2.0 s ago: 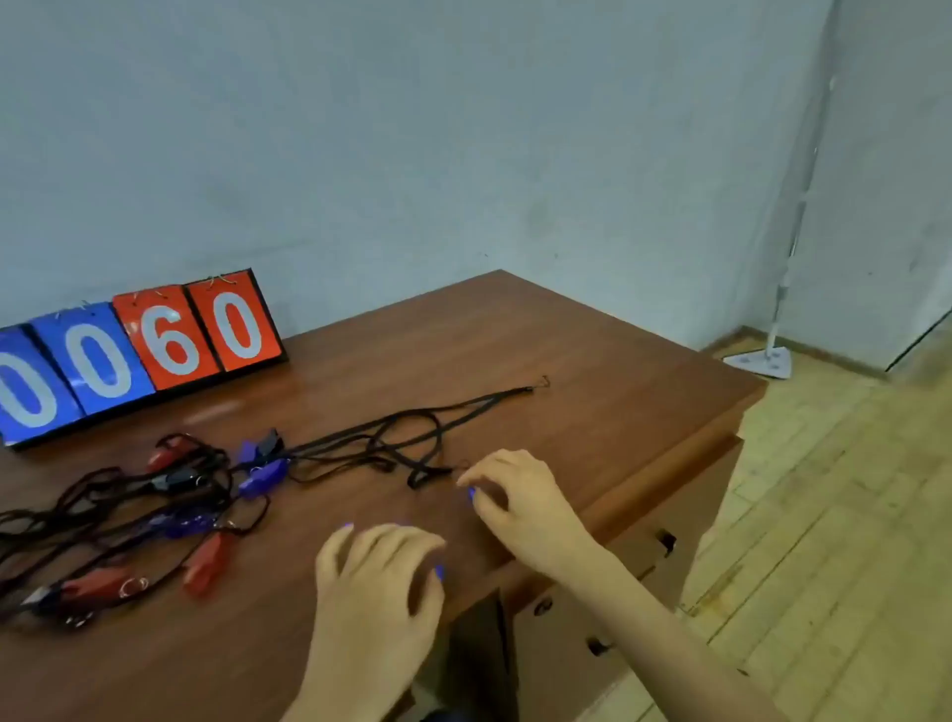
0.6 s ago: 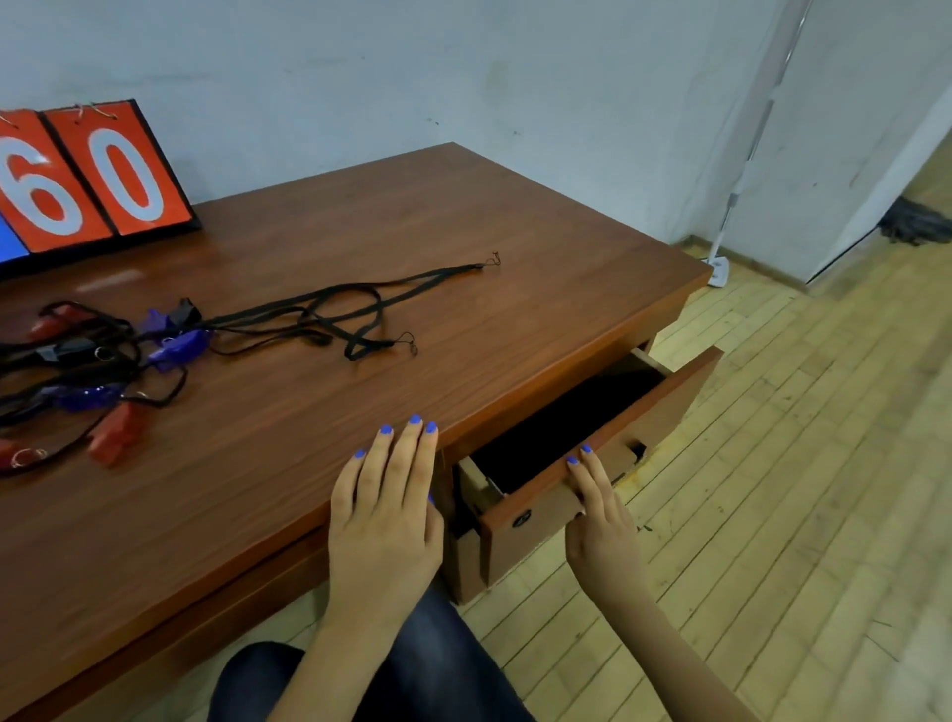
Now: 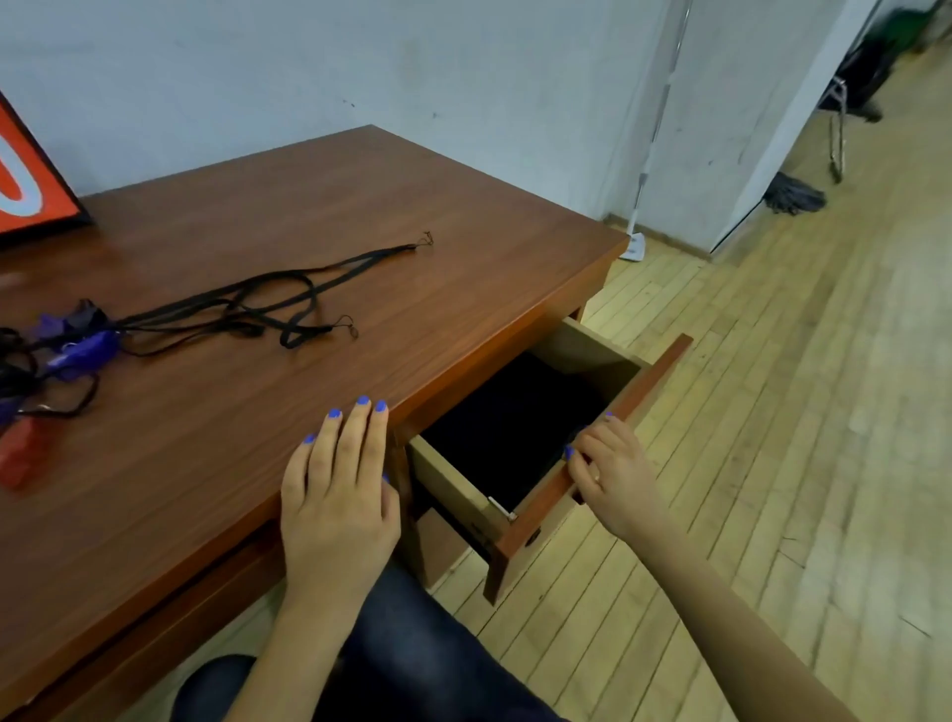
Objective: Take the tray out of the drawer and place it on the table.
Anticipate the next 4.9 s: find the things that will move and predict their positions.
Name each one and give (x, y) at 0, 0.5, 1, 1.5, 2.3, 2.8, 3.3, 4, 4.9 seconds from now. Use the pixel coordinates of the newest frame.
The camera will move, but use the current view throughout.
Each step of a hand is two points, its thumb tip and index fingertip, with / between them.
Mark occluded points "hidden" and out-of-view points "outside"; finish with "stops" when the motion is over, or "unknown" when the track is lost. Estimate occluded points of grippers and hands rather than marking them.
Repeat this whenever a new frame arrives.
wooden drawer: (550, 439) (576, 475) (615, 511) (631, 521) stops
black plastic tray: (509, 424) (509, 424) (509, 424) (599, 471) (607, 444) (624, 457) (718, 392) outside outside
left hand: (372, 474)/(365, 408) (369, 470)/(364, 405) (372, 468)/(365, 404) (444, 474)/(465, 456) (433, 495)/(452, 487) (501, 470)/(477, 418) (549, 340)/(507, 331) unknown
right hand: (574, 444)/(571, 459) (620, 479)/(636, 515) (698, 534)/(714, 579) (527, 516)/(509, 471) (538, 493)/(522, 471) (600, 471)/(554, 453) (680, 333)/(622, 330) unknown

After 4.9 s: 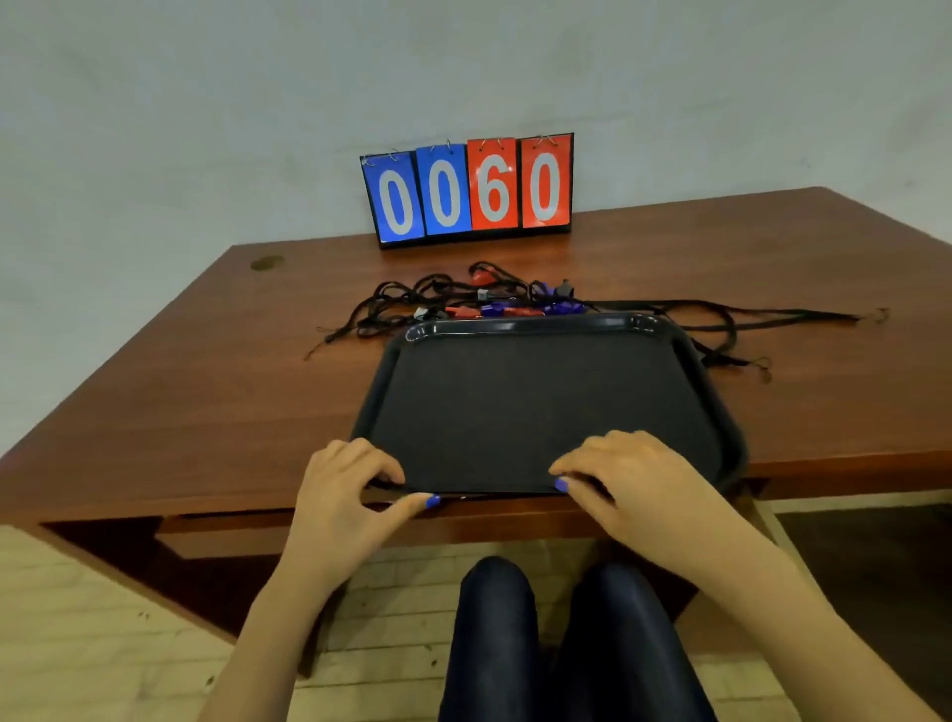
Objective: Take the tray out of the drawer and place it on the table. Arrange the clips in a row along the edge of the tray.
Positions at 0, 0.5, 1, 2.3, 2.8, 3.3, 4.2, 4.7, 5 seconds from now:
wooden drawer: (870, 573) hidden hidden outside outside outside hidden hidden hidden
black plastic tray: (543, 405) (529, 357) (524, 319) (551, 318) (551, 318) (551, 318) (518, 337) (532, 359) (524, 356)
left hand: (431, 494)/(404, 486) (446, 444)/(415, 438) (455, 391)/(431, 383) (783, 553)/(786, 461) (773, 546)/(778, 461) (773, 471)/(769, 472) (447, 310)/(429, 284) (456, 330)/(439, 298) (439, 308)/(419, 284)
right hand: (554, 473)/(541, 471) (565, 417)/(570, 412) (558, 370)/(559, 355) outside (836, 540)/(866, 542) (913, 409)/(865, 398) (510, 257)/(518, 235) (536, 281)/(543, 257) (570, 256)/(578, 233)

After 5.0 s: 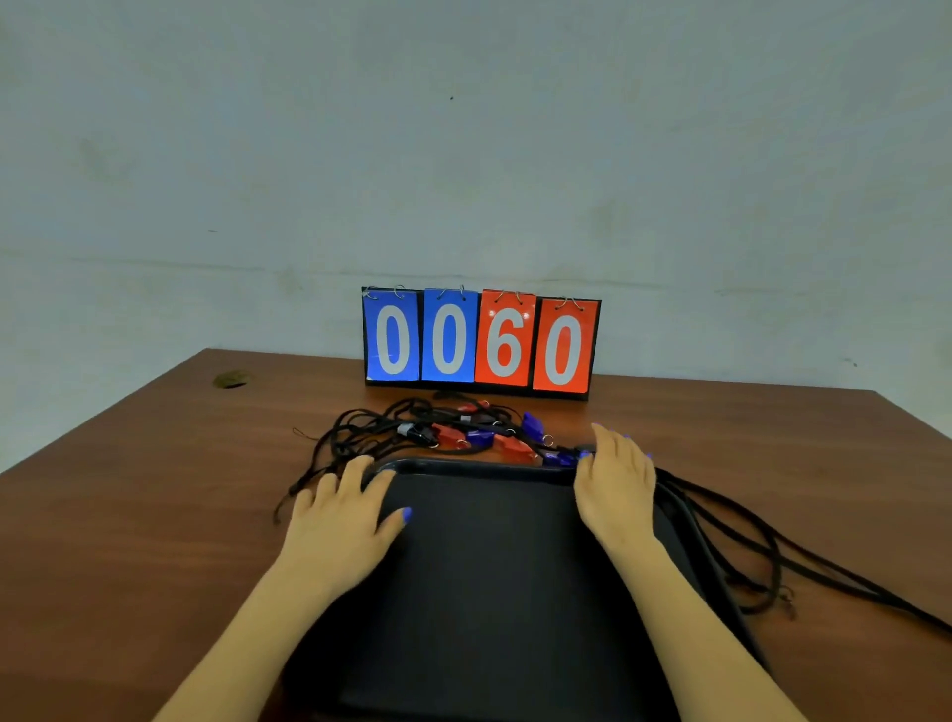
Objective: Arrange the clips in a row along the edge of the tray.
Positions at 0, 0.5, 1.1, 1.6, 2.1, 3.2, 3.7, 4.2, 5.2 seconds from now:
black plastic tray: (513, 588) (516, 562) stops
red whistle clip: (449, 438) (449, 438) (449, 438) (476, 448) (448, 433) (401, 502) (400, 492) stops
black whistle clip: hidden hidden (588, 449) (586, 453) (573, 422) (478, 488) (515, 474) (502, 501) (467, 514)
left hand: (408, 503)/(392, 458) (402, 475)/(405, 447) (437, 431)/(449, 420) (468, 440)/(469, 429) (433, 435)/(441, 424) (383, 483)/(398, 460) (411, 524)/(426, 522) (409, 527)/(431, 524) (394, 548)/(400, 502)
right hand: (587, 450)/(599, 419) (592, 456)/(594, 434) (597, 450)/(606, 426) (601, 447)/(604, 431) (591, 430)/(585, 415) (486, 486)/(481, 458) (529, 460)/(522, 429) (503, 476)/(501, 451) (469, 487)/(466, 466)

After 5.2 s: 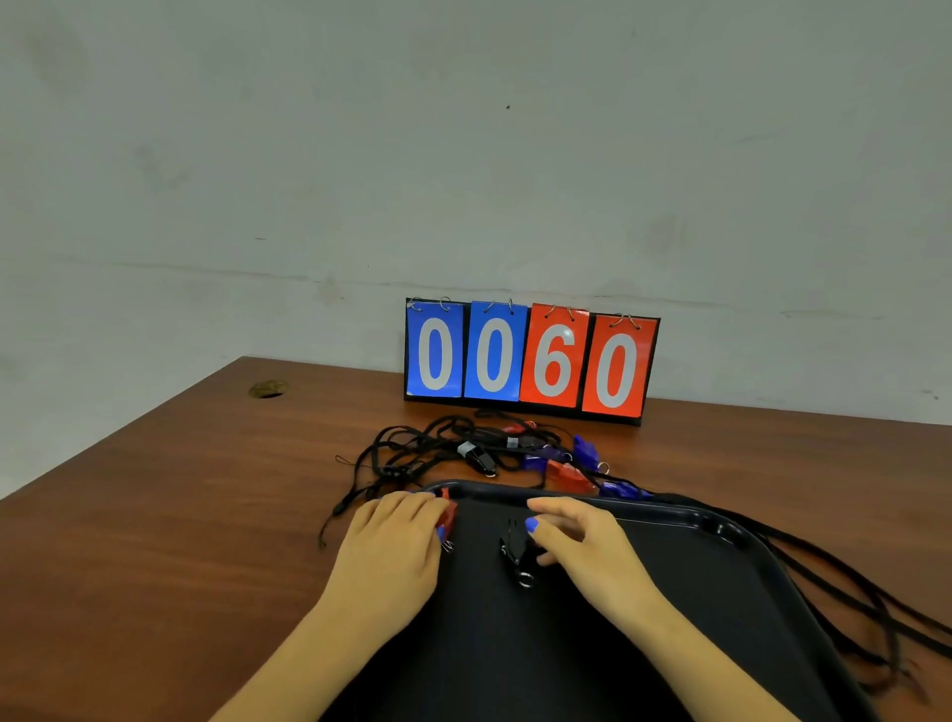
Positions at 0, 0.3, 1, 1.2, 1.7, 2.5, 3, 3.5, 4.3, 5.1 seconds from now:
black whistle clip: (519, 548) (513, 553) (487, 518) (480, 514) stops
black whistle clip with grey tip: (476, 457) (476, 457) (476, 457) (476, 457) (476, 457) (476, 457) (476, 457) (479, 459) (532, 451) (560, 570)
blue whistle clip: (622, 490) (622, 490) (622, 490) (622, 490) (622, 490) (622, 490) (619, 486) (617, 483) (637, 450) (605, 491)
left hand: (440, 582)/(447, 531) (432, 574)/(440, 525) (437, 572)/(448, 523) (437, 571)/(448, 523) (435, 569)/(446, 521) (440, 558)/(441, 519) (434, 489)/(440, 461) (480, 451)/(469, 438) (532, 447)/(537, 422) (558, 524)/(576, 515)
right hand: (527, 519)/(521, 495) (519, 539)/(506, 529) (473, 563)/(470, 499) (469, 566)/(464, 498) (468, 567)/(463, 500) (474, 559)/(468, 497) (591, 481)/(581, 460) (620, 477)/(614, 456) (652, 457)/(653, 433) (604, 466)/(600, 465)

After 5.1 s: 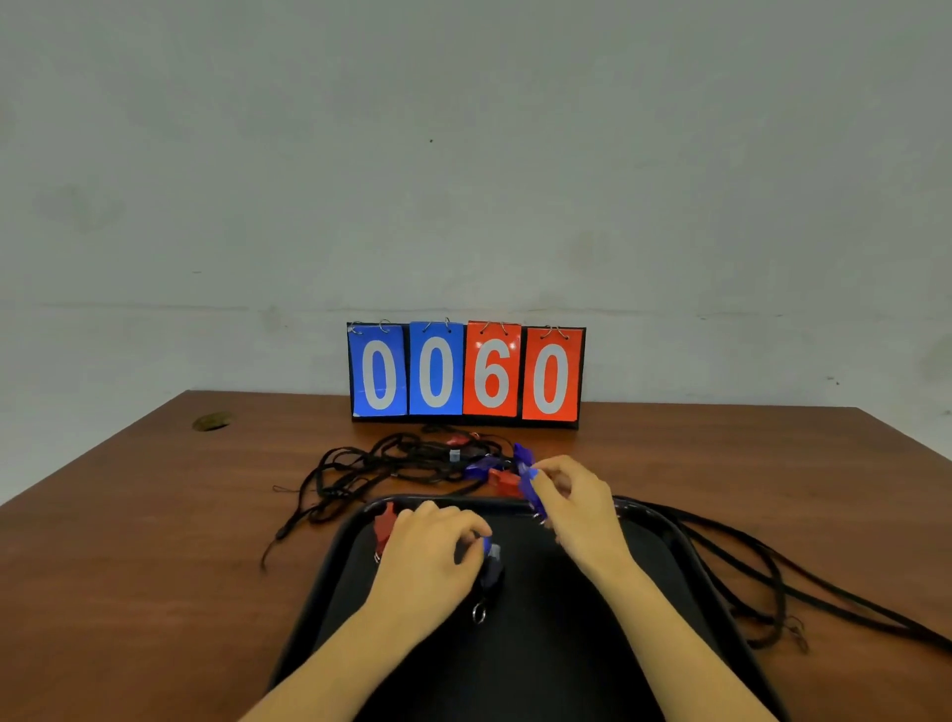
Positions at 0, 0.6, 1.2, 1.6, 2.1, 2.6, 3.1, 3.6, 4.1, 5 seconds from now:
black whistle clip with grey tip: (489, 570) (477, 581) (476, 551) (475, 554) (461, 538) (462, 543) (461, 542) (455, 537) (453, 528) (451, 531)
blue whistle clip: (533, 493) (513, 525) (512, 519) (507, 510) (504, 541) (502, 554) (496, 547) (489, 542) (485, 534) (480, 530)
left hand: (484, 527)/(502, 517) (496, 580)/(509, 558) (453, 557)/(477, 551) (463, 579)/(497, 581) (414, 514)/(447, 483) (440, 532)/(479, 506) (447, 532)/(481, 503) (441, 584)/(463, 560) (431, 533)/(455, 523) (445, 568)/(458, 566)
right hand: (529, 469)/(527, 469) (506, 511)/(512, 526) (503, 498)/(507, 502) (499, 494)/(508, 503) (491, 506)/(496, 515) (487, 525)/(484, 518) (493, 517)/(487, 514) (488, 533)/(478, 510) (474, 543)/(482, 498) (469, 533)/(477, 497)

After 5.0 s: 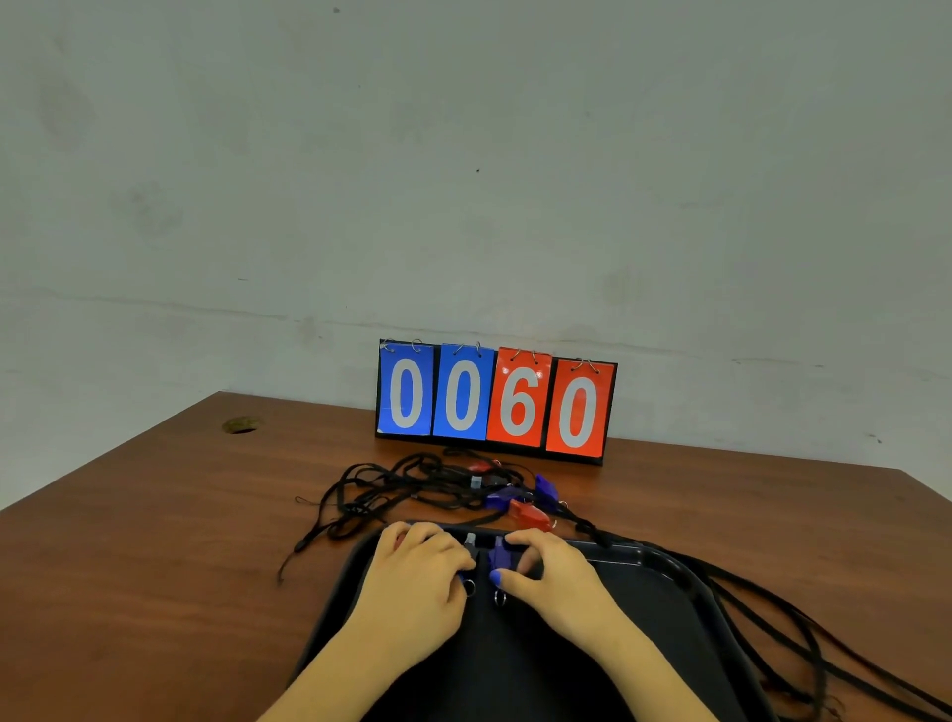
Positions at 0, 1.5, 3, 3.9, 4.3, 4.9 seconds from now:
blue whistle clip: (506, 497) (506, 497) (502, 502) (545, 555) (562, 595) (554, 598)
red whistle clip: (530, 515) (530, 515) (533, 512) (565, 520) (574, 523) (576, 486)
left hand: (463, 599)/(475, 598) (464, 587)/(475, 579) (500, 492)/(498, 493) (537, 533)/(546, 530) (546, 563)/(560, 563) (532, 634)/(569, 613)
right hand: (489, 565)/(499, 527) (485, 564)/(490, 535) (532, 535)/(534, 522) (566, 510)/(561, 495) (582, 504)/(577, 496) (598, 475)/(591, 461)

